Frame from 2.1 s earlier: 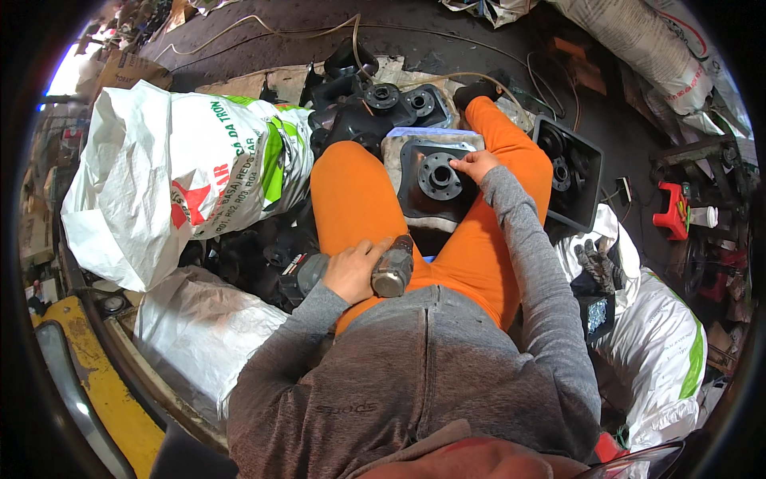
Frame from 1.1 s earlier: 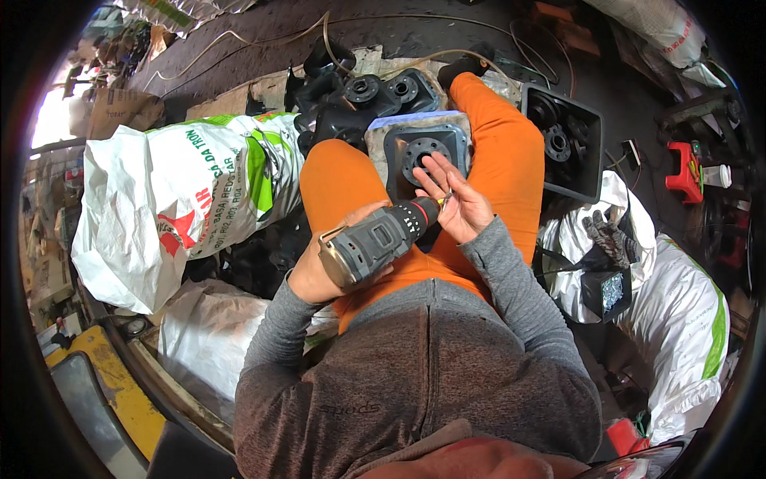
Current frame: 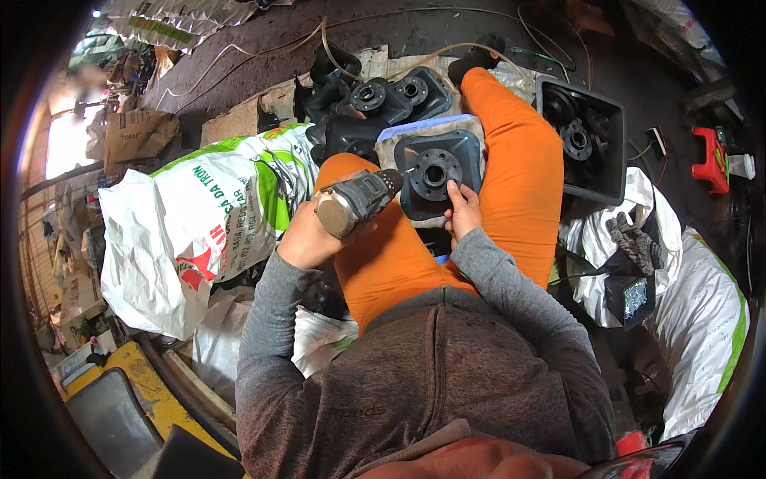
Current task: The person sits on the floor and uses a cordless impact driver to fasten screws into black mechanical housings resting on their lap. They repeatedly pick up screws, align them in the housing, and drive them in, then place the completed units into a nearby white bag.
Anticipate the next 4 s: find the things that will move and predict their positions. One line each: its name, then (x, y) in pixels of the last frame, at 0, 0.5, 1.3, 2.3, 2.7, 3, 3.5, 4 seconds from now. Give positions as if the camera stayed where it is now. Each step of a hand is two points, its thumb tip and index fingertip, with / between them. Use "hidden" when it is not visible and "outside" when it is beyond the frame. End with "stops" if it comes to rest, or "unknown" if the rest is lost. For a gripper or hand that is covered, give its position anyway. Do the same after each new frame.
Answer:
cordless impact driver: (357, 200) (363, 174) (362, 163) (356, 158) (368, 164) (373, 163) (378, 161) (367, 249)
left hand: (370, 228)/(361, 192) (363, 208)/(361, 179) (373, 197)/(365, 174) (368, 190)/(356, 168) (375, 197)/(368, 168) (371, 194)/(367, 170) (376, 190)/(374, 162) (378, 279)/(375, 236)
right hand: (451, 182)/(456, 187) (440, 183)/(443, 183) (431, 184)/(434, 180) (429, 180)/(433, 178) (429, 185)/(441, 186) (435, 188)/(449, 188) (435, 185)/(443, 184) (461, 226)/(471, 178)

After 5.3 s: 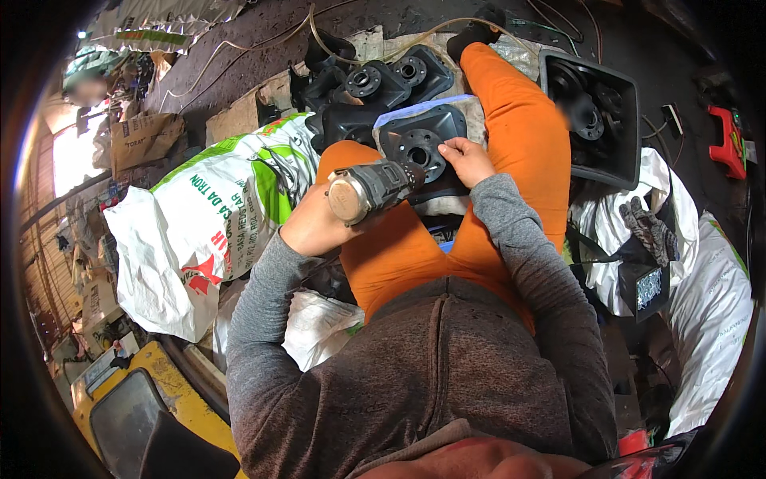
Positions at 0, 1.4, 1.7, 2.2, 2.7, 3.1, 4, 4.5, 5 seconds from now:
cordless impact driver: (371, 189) (358, 162) (355, 163) (387, 150) (388, 158) (350, 169) (366, 242) (377, 267) (361, 254)
black housing with flange: (423, 151) (430, 145) (430, 147) (436, 136) (432, 141) (424, 140) (428, 150) stops
few silver screws: hidden hidden hidden hidden hidden hidden hidden (523, 196) (447, 196)
left hand: (375, 224)/(372, 192) (365, 196)/(364, 157) (366, 197)/(363, 159) (373, 175)/(385, 138) (371, 182)/(383, 149) (353, 206)/(357, 177) (371, 266)/(369, 241) (385, 284)/(390, 254) (367, 276)/(367, 243)
right hand: (438, 147)/(441, 146) (450, 138)/(440, 136) (449, 138)/(440, 137) (444, 139)/(442, 144) (441, 143)/(439, 155) (438, 132)/(449, 125) (655, 275)/(658, 273) (537, 197)/(528, 179) (458, 192)/(449, 181)

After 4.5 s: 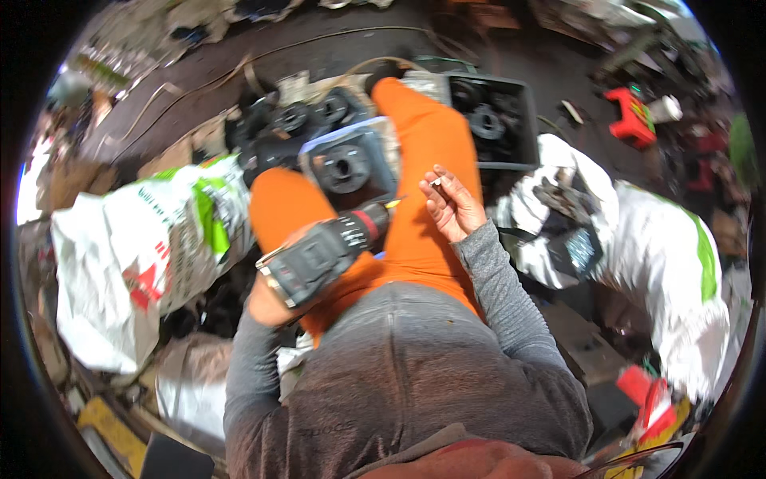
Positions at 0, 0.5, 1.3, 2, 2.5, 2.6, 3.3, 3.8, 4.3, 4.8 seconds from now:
cordless impact driver: (321, 254) (304, 252) (301, 257) (300, 206) (301, 213) (300, 207) (308, 237) (316, 232) (316, 205) (324, 206)
few silver screws: (439, 186) (373, 201) (350, 208) (365, 206) (364, 203) (363, 202) (363, 202) (362, 200) hidden hidden
left hand: (330, 273)/(332, 237) (311, 274)/(308, 238) (297, 273)/(298, 229) (291, 224)/(297, 192) (289, 237)/(294, 207) (293, 235)/(294, 209) (324, 260)/(321, 230) (317, 254)/(317, 216) (306, 227)/(311, 199) (319, 220)/(328, 189)
right hand: (451, 182)/(441, 170) (382, 194)/(373, 187) (356, 203)/(351, 198) (362, 197)/(356, 194) (362, 197)/(355, 196) (361, 195)/(354, 193) (368, 194)/(359, 192) (363, 192)/(362, 195) (345, 196)/(344, 202) (346, 205)/(347, 207)

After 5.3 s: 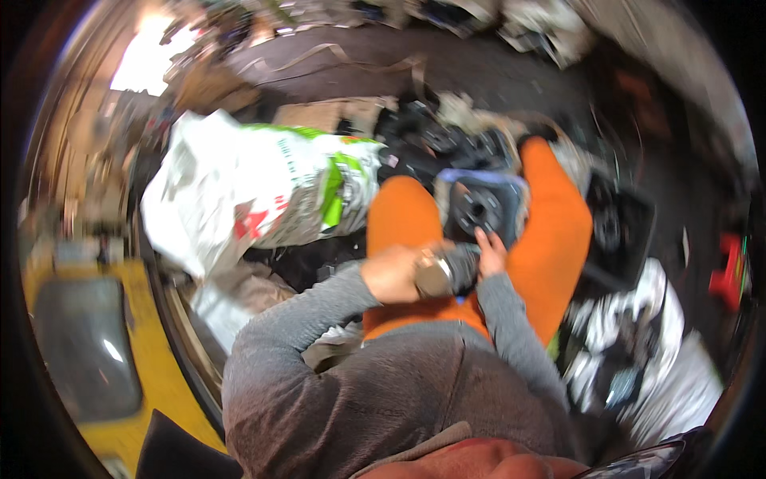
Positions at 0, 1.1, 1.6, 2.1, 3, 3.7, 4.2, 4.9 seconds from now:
cordless impact driver: (445, 271) (412, 304) stops
black housing: hidden hidden (148, 241) (461, 221) (469, 228) (471, 225) (467, 216) (470, 217)
round black flange with holes: (608, 225) (608, 225) (608, 225) (602, 220) (475, 215) (464, 218) stops
left hand: (431, 286)/(449, 251) (258, 213)/(255, 203) (197, 226)/(194, 192) (490, 244)/(500, 234) (459, 201)/(456, 190) (445, 195)/(442, 180) (430, 188)/(423, 170) (426, 192)/(420, 170)
right hand: (477, 230)/(476, 230) (512, 232)/(509, 216) (652, 312)/(655, 308) (620, 233)/(628, 227) (493, 241)/(489, 232) (640, 390)/(645, 387) (614, 370)/(633, 364) (622, 369)/(633, 364)

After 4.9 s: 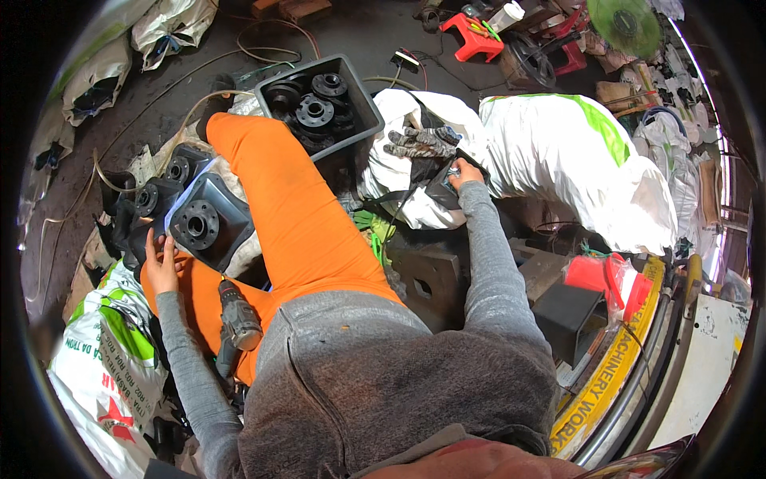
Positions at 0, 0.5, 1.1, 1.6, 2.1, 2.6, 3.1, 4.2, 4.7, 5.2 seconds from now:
cordless impact driver: (238, 321) (238, 321) (242, 318) (193, 348) (189, 334) (189, 330) (176, 326) (182, 305) (179, 286) (184, 272)
handful of silver screws: (455, 174) (482, 185) (479, 178) (285, 164) (209, 240) (211, 241) (217, 242) (245, 228) hidden hidden
left hand: (167, 239)/(152, 230) (168, 289)/(154, 269) (238, 362)/(221, 328) (215, 358)/(184, 328) (205, 344)/(173, 316) (206, 343)/(169, 308) (196, 336)/(167, 308) (195, 325)/(175, 290) (185, 315)/(175, 282) (193, 295)/(175, 257)
right hand: (452, 178)/(457, 166) (488, 166)/(484, 169) (481, 166)/(475, 161) (293, 167)/(282, 165) (212, 225)/(208, 231) (213, 228)/(213, 236) (228, 228)/(221, 235) (222, 235)/(226, 236) (217, 220)/(224, 220) (215, 218)/(222, 220)

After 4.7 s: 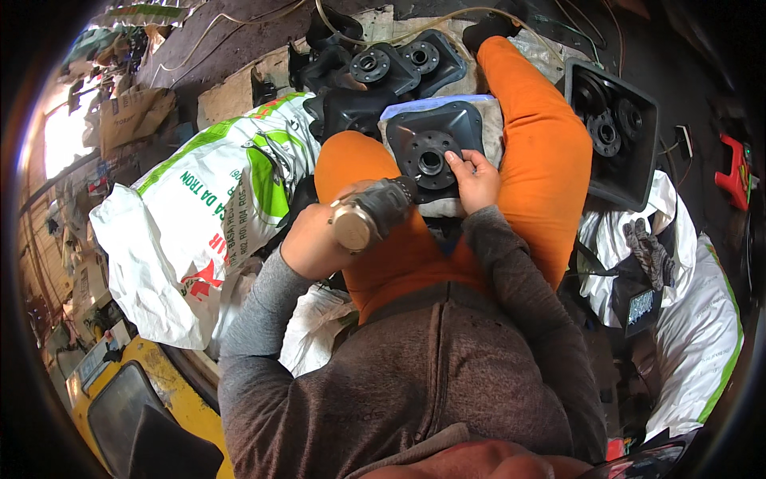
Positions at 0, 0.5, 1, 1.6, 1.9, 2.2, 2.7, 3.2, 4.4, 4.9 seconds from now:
cordless impact driver: (371, 212) (390, 212) (356, 239) (372, 269) (359, 273) (361, 272) (357, 276) (359, 237) (374, 185) (401, 169)
handful of silver screws: hidden hidden hidden (476, 210) (473, 209) (462, 243) hidden hidden hidden hidden
left hand: (358, 242)/(368, 203) (385, 242)/(387, 186) (366, 268)/(372, 229) (378, 292)/(381, 259) (372, 295)/(374, 264) (369, 296)/(373, 264) (358, 302)/(368, 265) (358, 265)/(366, 230) (374, 211)/(382, 171) (378, 193)/(395, 155)
right hand: (448, 157)/(453, 159) (447, 155)/(452, 158) (483, 144)/(468, 139) (482, 181)/(459, 168) (478, 179)/(456, 170) (459, 211)/(446, 210) (450, 232)/(447, 235) (484, 175)/(469, 172) (455, 131)/(455, 152) (462, 133)/(453, 153)

